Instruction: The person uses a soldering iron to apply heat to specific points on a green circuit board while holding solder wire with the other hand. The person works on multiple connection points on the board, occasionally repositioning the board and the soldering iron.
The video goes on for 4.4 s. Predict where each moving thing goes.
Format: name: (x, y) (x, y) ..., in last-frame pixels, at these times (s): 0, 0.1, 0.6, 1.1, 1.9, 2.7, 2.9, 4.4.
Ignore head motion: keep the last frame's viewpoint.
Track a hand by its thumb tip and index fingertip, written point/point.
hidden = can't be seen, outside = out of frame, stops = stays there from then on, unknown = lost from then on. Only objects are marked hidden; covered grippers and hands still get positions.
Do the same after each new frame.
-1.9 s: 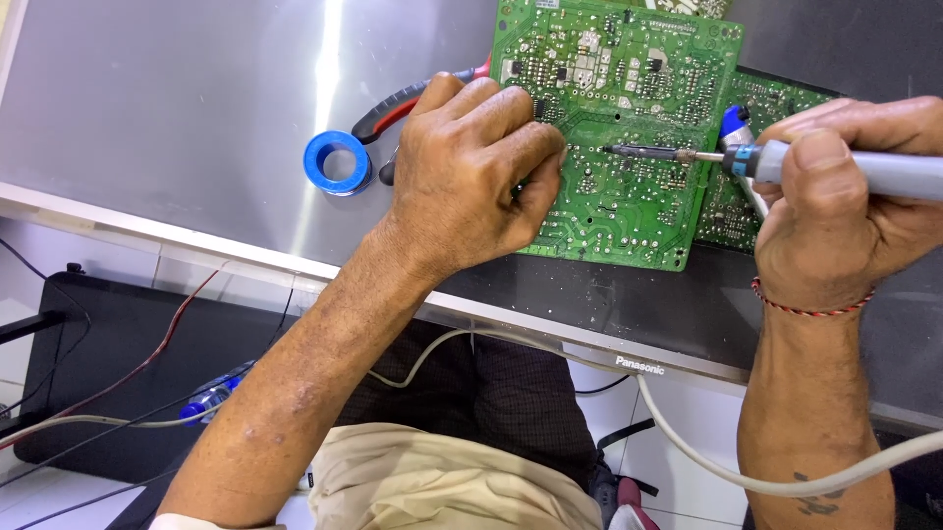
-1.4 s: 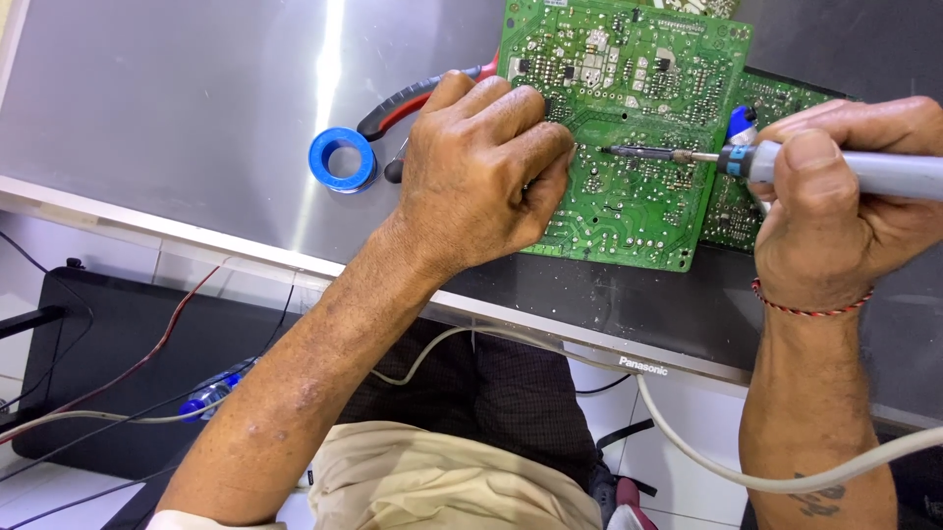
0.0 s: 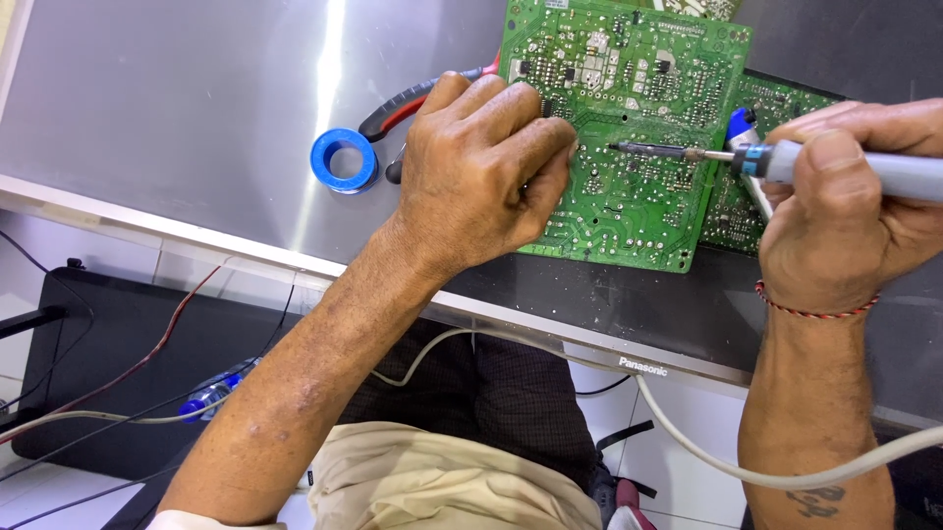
grey soldering iron: (781, 162) (791, 161) (904, 138) (841, 156) (792, 167) stops
left hand: (553, 138)/(557, 149) (562, 134)/(558, 139) (574, 120)/(561, 117) (587, 136)/(579, 140) (579, 150)/(578, 163) (578, 149)/(584, 166) (579, 147)/(585, 165) (586, 154)/(586, 167)
right hand: (828, 135)/(820, 143) (842, 137)/(829, 146) outside/(923, 126) (897, 125)/(881, 141) (837, 138)/(841, 148) (823, 137)/(834, 152) (828, 137)/(837, 153) (831, 139)/(837, 150)

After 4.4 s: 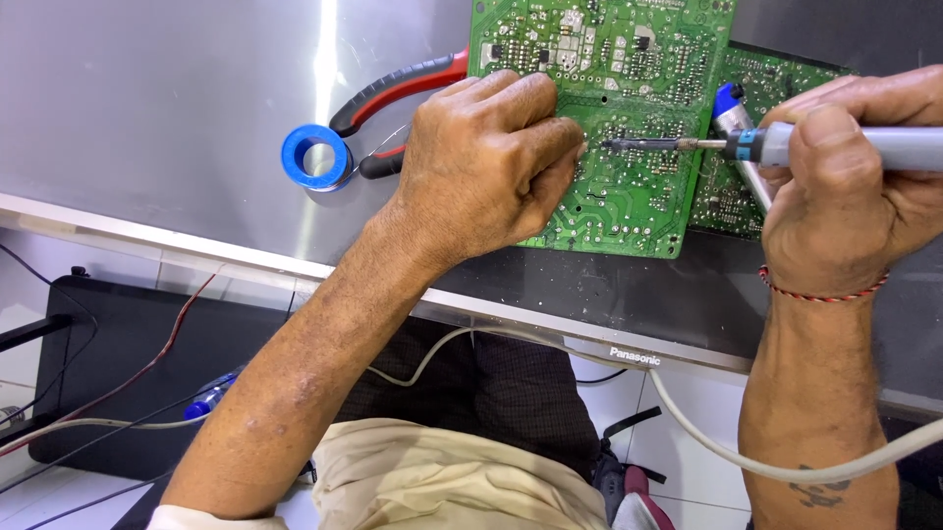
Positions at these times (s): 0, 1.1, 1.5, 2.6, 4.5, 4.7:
grey soldering iron: (775, 144) (774, 143) (776, 142) (782, 148) (874, 72) (871, 266)
left hand: (562, 139)/(563, 153) (550, 142)/(550, 161) (549, 141)/(547, 165) (554, 153)/(556, 153) (567, 183)/(555, 111) (579, 369)/(565, 273)
right hand: (820, 111)/(828, 121) (820, 110)/(825, 122) (821, 108)/(825, 117) (829, 118)/(819, 130) (890, 82)/(898, 38) (811, 330)/(903, 223)

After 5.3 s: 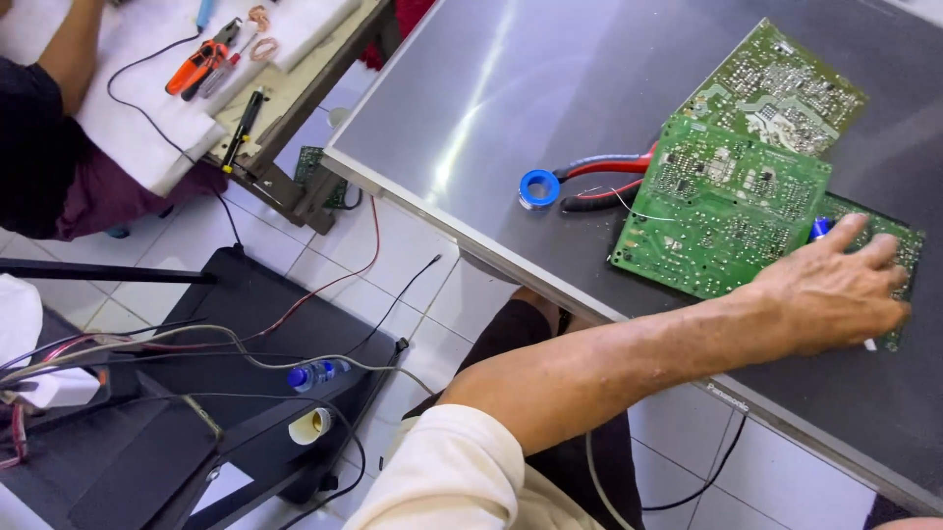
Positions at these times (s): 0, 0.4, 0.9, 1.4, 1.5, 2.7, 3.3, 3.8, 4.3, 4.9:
grey soldering iron: hidden hidden hidden hidden hidden outside outside outside outside (906, 218)
piece of solder wire: (637, 213) (637, 213) (637, 213) (637, 213) (637, 213) (637, 213) (637, 215) (661, 194) (687, 170) (688, 153)
blue and silver desoldering pump: (821, 231) (775, 159) (705, 46) (381, 60) (402, 50) (411, 86) (404, 95) stops
left hand: (858, 324)/(881, 313) (892, 208)/outside outside (409, 71)/(392, 51) (423, 64)/(404, 43) (449, 87)/(413, 22) (626, 212)/(635, 192) (648, 234)/(644, 209) (677, 171)/(669, 170) (705, 155)/(700, 165)

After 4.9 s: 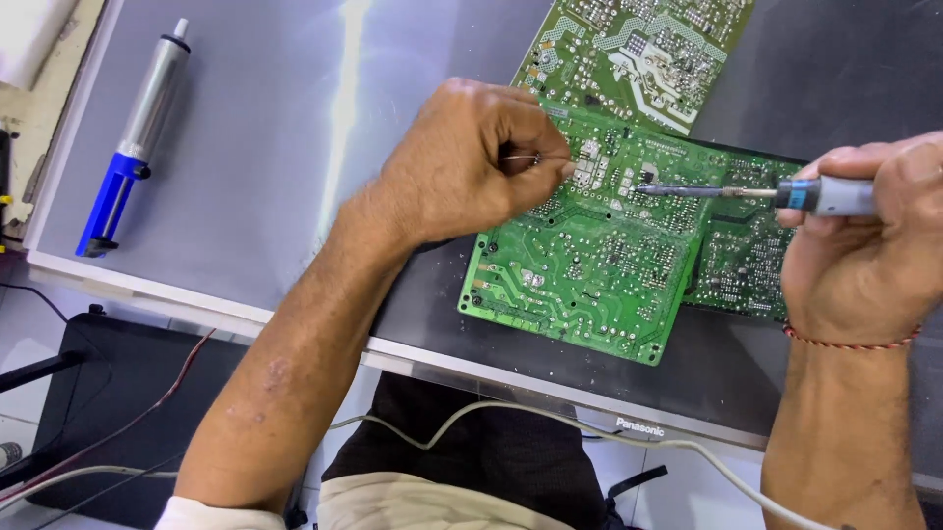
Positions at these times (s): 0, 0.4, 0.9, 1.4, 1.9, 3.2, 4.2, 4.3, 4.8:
grey soldering iron: (825, 196) (782, 212) (774, 216) (769, 213) (767, 213) (783, 217) (759, 217) stops
piece of solder wire: (539, 158) (547, 170) (564, 172) (565, 171) (570, 171) (550, 166) (569, 173) stops
left hand: (557, 165)/(553, 181) (575, 181)/(577, 176) (576, 179)/(580, 173) (575, 178)/(578, 172) (580, 178)/(579, 173) (569, 173)/(570, 174) stops
right hand: (903, 155)/(844, 176) (834, 168)/(811, 197) (827, 174)/(810, 200) (818, 170)/(801, 199) (815, 172)/(799, 199) (842, 180)/(815, 206) (816, 180)/(797, 201) stops

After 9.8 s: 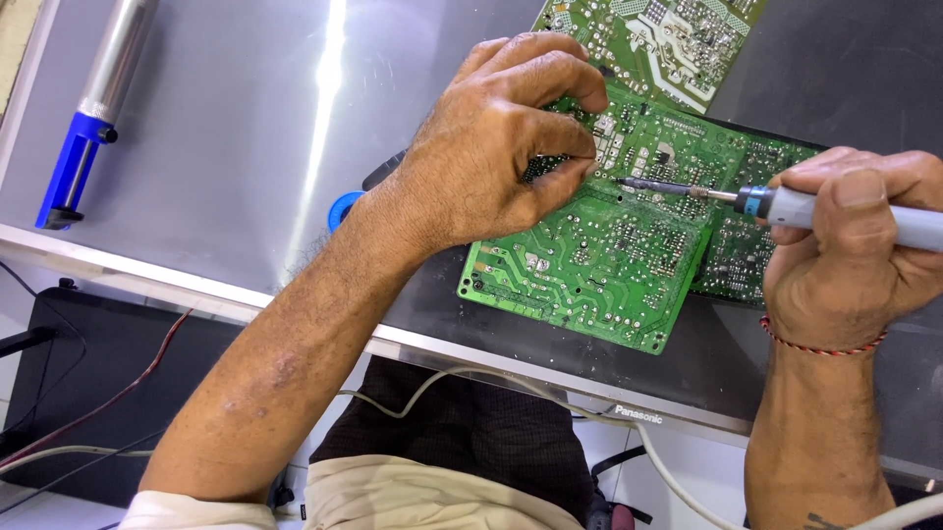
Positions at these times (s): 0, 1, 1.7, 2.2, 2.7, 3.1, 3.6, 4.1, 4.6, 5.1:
grey soldering iron: (784, 206) (790, 208) (787, 209) (790, 208) (788, 207) (790, 208) (786, 201) (784, 180) (817, 186) (797, 191)
left hand: (589, 169)/(591, 165) (583, 152)/(587, 152) (571, 158)/(573, 160) (566, 158)/(572, 161) (564, 161)/(569, 162) (565, 159)/(569, 162) (562, 149)/(565, 159) (560, 149)/(564, 160) (562, 147)/(563, 161) (568, 160)/(571, 163)
right hand: (852, 170)/(825, 197) (858, 174)/(820, 192) (862, 179)/(827, 199) (862, 175)/(820, 200) (866, 175)/(823, 200) (864, 175)/(817, 200) (848, 173)/(809, 189) (838, 134)/(796, 149) (875, 148)/(836, 165) (856, 152)/(815, 171)

